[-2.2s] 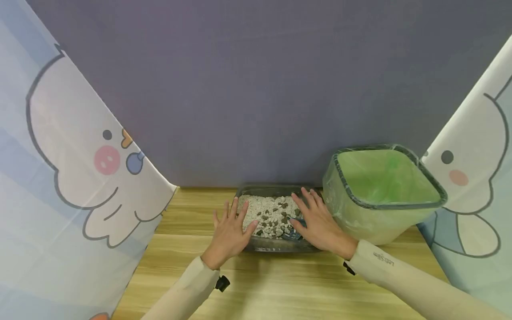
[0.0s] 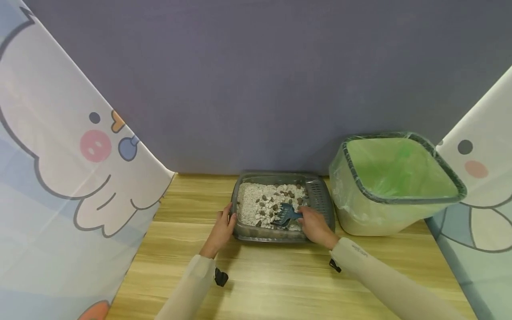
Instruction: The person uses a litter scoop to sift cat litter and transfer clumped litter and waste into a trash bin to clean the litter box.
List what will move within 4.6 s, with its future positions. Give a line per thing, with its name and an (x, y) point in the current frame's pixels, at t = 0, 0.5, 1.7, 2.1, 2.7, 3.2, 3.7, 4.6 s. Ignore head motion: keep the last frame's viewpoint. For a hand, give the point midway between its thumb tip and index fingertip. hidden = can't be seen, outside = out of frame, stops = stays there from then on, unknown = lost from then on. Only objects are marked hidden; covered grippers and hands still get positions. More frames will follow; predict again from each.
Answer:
blue litter scoop: (288, 215) (285, 207) (282, 195) (277, 199) (278, 199) (281, 197) (279, 184) (405, 151)
right hand: (299, 219) (298, 214) (302, 210) (301, 212) (301, 212) (301, 211) (306, 199) (448, 166)

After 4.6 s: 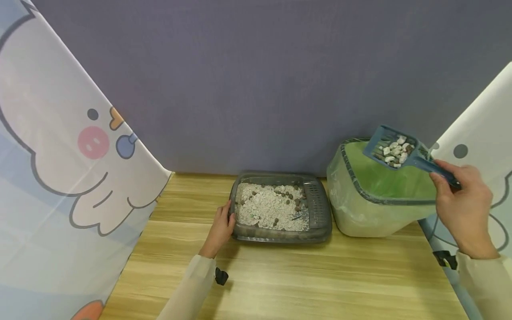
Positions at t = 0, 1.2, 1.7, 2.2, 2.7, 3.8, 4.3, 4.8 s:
blue litter scoop: (402, 153) (363, 172) (300, 213) (293, 217) (277, 218) (265, 199) (263, 201) (267, 195)
right hand: (444, 168) (406, 195) (323, 223) (309, 222) (295, 223) (285, 210) (284, 211) (288, 210)

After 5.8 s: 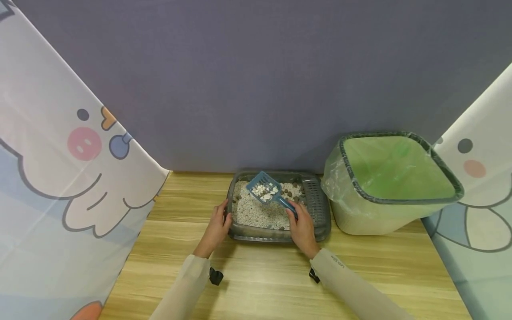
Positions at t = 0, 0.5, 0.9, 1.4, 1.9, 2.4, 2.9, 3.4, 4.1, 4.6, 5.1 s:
blue litter scoop: (269, 191) (268, 194) (269, 192) (274, 187) (334, 160) (407, 152) (416, 147) (365, 160) (292, 215) (280, 218) (261, 219)
right hand: (288, 208) (287, 210) (288, 208) (298, 206) (370, 184) (449, 169) (468, 172) (413, 187) (307, 217) (296, 221) (274, 225)

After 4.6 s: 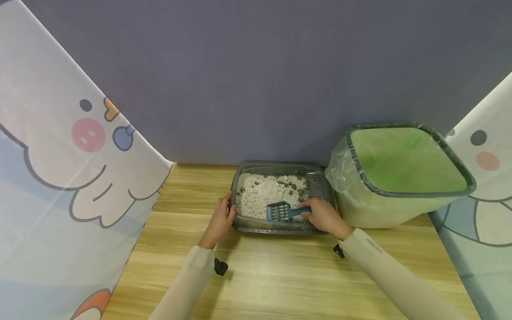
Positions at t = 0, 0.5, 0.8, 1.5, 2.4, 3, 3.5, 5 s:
blue litter scoop: (284, 212) (265, 212) (264, 211) (259, 193) (267, 184) (268, 185) (267, 189) (279, 171)
right hand: (301, 214) (278, 218) (274, 216) (280, 206) (287, 203) (289, 204) (288, 205) (307, 188)

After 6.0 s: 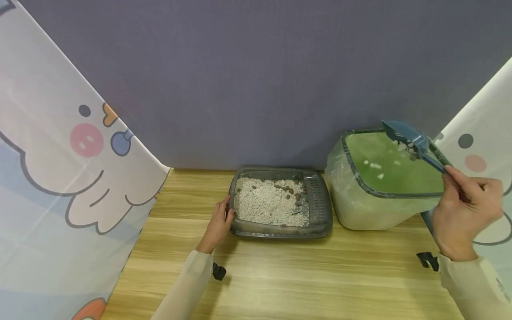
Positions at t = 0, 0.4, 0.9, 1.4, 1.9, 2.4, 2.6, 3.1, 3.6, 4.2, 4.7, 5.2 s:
blue litter scoop: (413, 142) (413, 134) (304, 178) (292, 208) (292, 205) (293, 201) (292, 194) (294, 189) (287, 188) (276, 188) (264, 188) (267, 189)
right hand: (462, 169) (450, 167) (336, 190) (300, 204) (297, 195) (307, 204) (307, 199) (308, 191) (300, 192) (287, 195) (276, 195) (288, 203)

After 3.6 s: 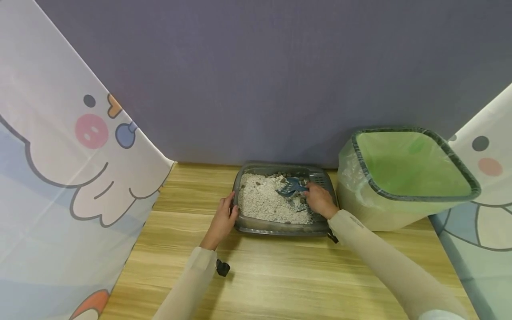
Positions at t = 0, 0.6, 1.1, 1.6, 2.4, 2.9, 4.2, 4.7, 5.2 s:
blue litter scoop: (293, 187) (282, 186) (270, 186) (273, 187) (278, 186) (280, 185) (322, 157) (419, 146) (445, 139)
right hand: (307, 191) (293, 194) (282, 193) (294, 201) (299, 200) (300, 199) (360, 173) (459, 164) (491, 167)

